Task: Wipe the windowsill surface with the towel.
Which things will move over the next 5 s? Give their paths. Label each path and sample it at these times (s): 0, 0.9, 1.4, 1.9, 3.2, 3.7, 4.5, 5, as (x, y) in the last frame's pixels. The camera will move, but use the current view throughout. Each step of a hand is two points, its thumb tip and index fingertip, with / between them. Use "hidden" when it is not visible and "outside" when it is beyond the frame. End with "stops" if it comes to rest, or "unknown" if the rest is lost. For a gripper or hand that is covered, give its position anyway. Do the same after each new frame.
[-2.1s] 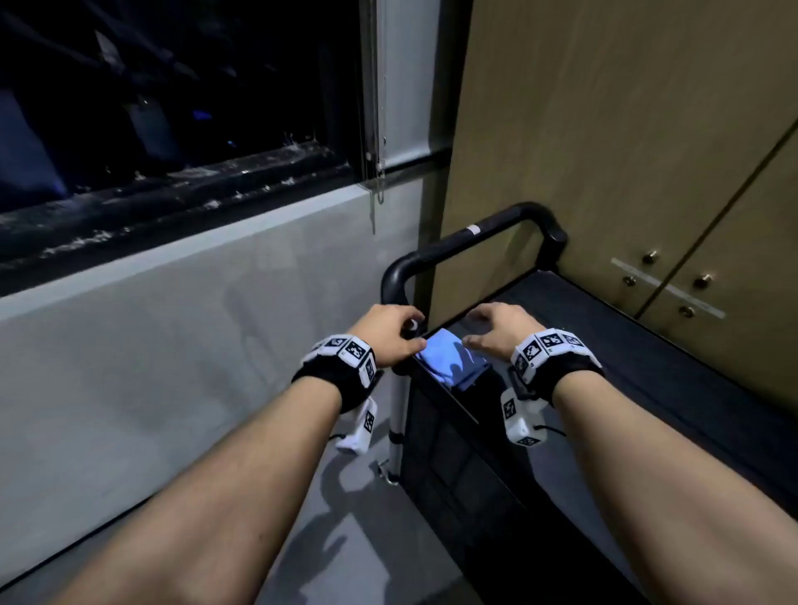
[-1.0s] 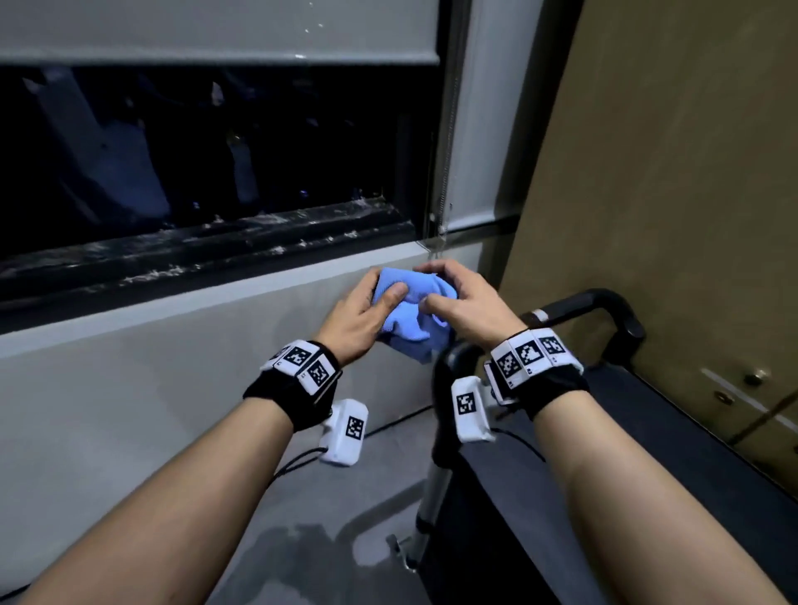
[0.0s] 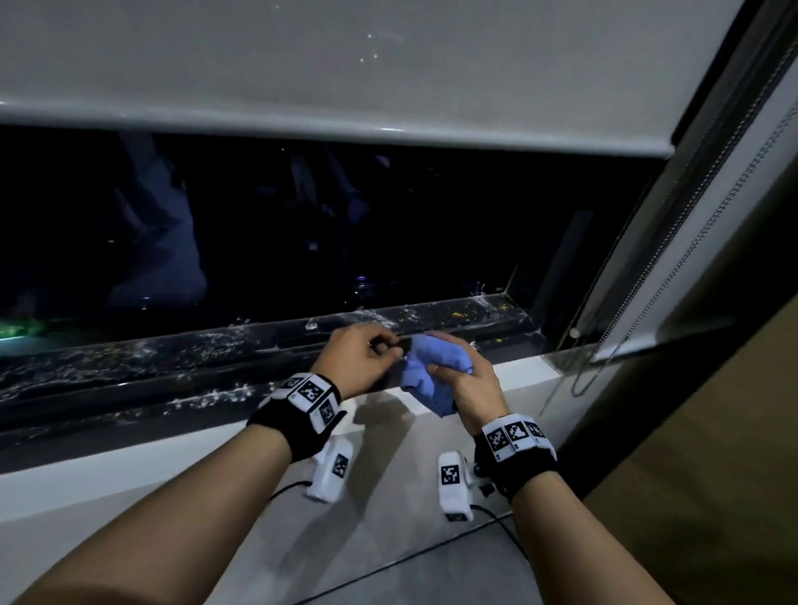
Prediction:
blue towel: (434, 371) (487, 305) (473, 307) (473, 311) (489, 296) (515, 276) (465, 303) (459, 306)
left hand: (397, 353)/(396, 347) (428, 325)/(423, 327) (422, 326)/(419, 329) (421, 326)/(419, 329) (411, 330)/(404, 323) (409, 330)/(403, 324) (402, 333)/(397, 328) (402, 333)/(398, 328)
right hand: (432, 373)/(431, 342) (481, 312)/(482, 304) (474, 317)/(470, 304) (474, 318)/(468, 309) (497, 301)/(492, 291) (507, 297)/(510, 307) (462, 309)/(455, 300) (471, 319)/(455, 301)

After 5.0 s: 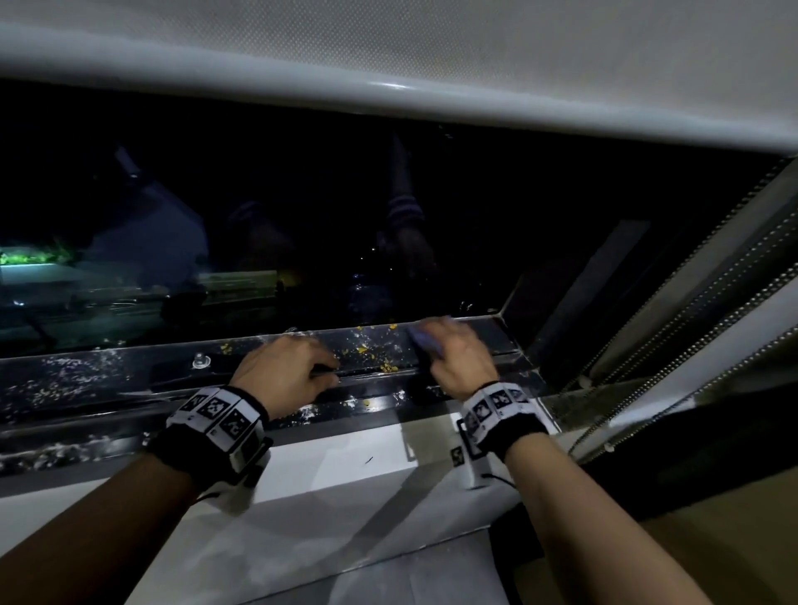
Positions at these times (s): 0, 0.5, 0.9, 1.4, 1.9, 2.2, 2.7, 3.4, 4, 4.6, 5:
blue towel: (426, 341) (432, 356) (469, 327) (489, 314) (469, 315) (461, 334) (424, 344) (492, 312) (488, 316) (478, 340) (448, 351)
left hand: (336, 379)/(337, 366) (337, 379)/(338, 367) (260, 366)/(254, 355) (269, 370)/(267, 357) (266, 369)/(268, 364) (266, 366)/(268, 362) (259, 367)/(266, 361) (302, 379)/(300, 383) (404, 365)/(400, 358) stops
right hand: (442, 357)/(424, 329) (426, 361)/(418, 345) (474, 338)/(471, 322) (491, 318)/(496, 307) (470, 316)/(471, 310) (452, 329)/(446, 322) (417, 337)/(414, 325) (496, 315)/(502, 316) (498, 325)/(492, 327) (465, 343)/(470, 336) (432, 349)/(434, 347)

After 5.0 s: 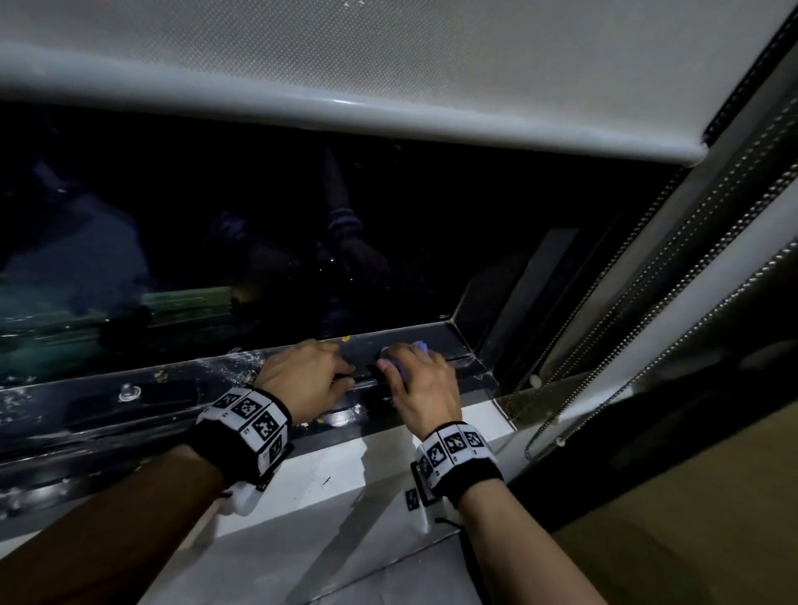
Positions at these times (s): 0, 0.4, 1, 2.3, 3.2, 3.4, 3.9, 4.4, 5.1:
blue towel: (401, 361) (443, 348) (402, 357) (383, 365) (362, 381) (430, 353) (464, 302) (444, 330) (345, 346)
left hand: (355, 379)/(356, 367) (354, 379)/(354, 369) (352, 380)/(352, 367) (302, 393)/(292, 382) (302, 394)/(293, 382) (302, 394)/(294, 382) (340, 389)/(342, 391) (333, 386)/(346, 385) (206, 395)/(199, 383)
right hand: (385, 360)/(388, 357) (435, 351)/(442, 340) (395, 361)/(391, 352) (381, 357)/(375, 353) (362, 377)/(357, 376) (422, 347)/(422, 352) (450, 329)/(451, 341) (432, 330)/(430, 328) (343, 348)/(344, 335)

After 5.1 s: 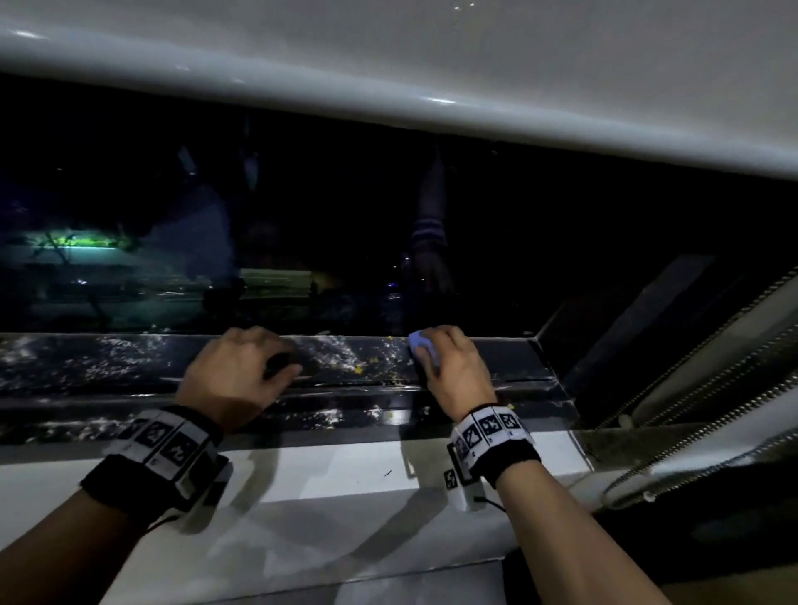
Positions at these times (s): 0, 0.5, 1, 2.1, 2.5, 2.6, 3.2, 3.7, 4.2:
blue towel: (423, 347) (388, 355) (370, 357) (325, 364) (382, 348) (341, 364) (378, 377) (443, 370) hidden
left hand: (296, 370)/(291, 358) (241, 367)/(254, 354) (252, 371)/(259, 362) (253, 370)/(258, 362) (253, 368)/(259, 360) (253, 368)/(260, 361) (339, 389)/(336, 376) (347, 389)/(339, 390) (350, 388)/(340, 388)
right hand: (421, 348)/(423, 336) (402, 360)/(389, 341) (372, 366)/(363, 346) (342, 375)/(329, 352) (390, 356)/(382, 335) (349, 373)/(333, 356) (387, 390)/(369, 372) (466, 387)/(444, 367) (447, 356)/(443, 354)

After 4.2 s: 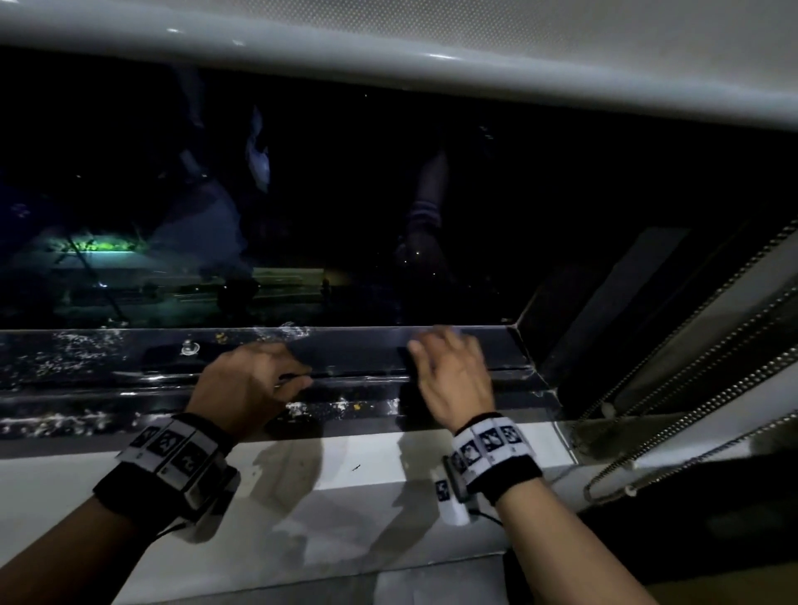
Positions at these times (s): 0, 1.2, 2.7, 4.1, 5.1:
blue towel: hidden (391, 335) (393, 344) (515, 373) (503, 372)
left hand: (307, 380)/(302, 381) (422, 373)/(419, 354) (388, 359)/(396, 356) (513, 364)/(528, 360) (504, 372)/(508, 374)
right hand: (412, 345)/(414, 344) (465, 362)/(459, 336) (500, 371)/(497, 350) (569, 403)/(591, 336) (560, 393)/(591, 333)

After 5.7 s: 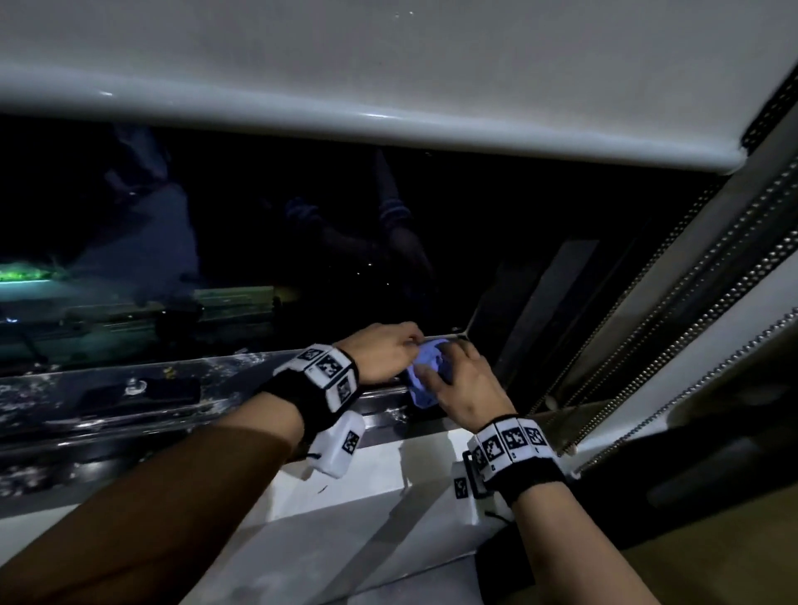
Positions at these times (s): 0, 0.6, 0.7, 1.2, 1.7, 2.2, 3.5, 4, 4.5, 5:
blue towel: (426, 373) (381, 352) (407, 346) (342, 350) (294, 352) (246, 381) (241, 387) (217, 406) (234, 408) (258, 385)
left hand: (420, 346)/(422, 350) (294, 400)/(300, 387) (250, 393)/(249, 373) (145, 399)/(153, 390) (153, 400)/(164, 388) (160, 401)/(174, 387) (162, 397)/(171, 387) stops
right hand: (425, 365)/(437, 349) (371, 369)/(371, 346) (402, 358)/(413, 331) (336, 359)/(330, 344) (289, 358)/(286, 344) (244, 381)/(235, 366) (235, 403)/(233, 379) (218, 416)/(205, 401) (237, 404)/(216, 392) (252, 387)/(237, 377)

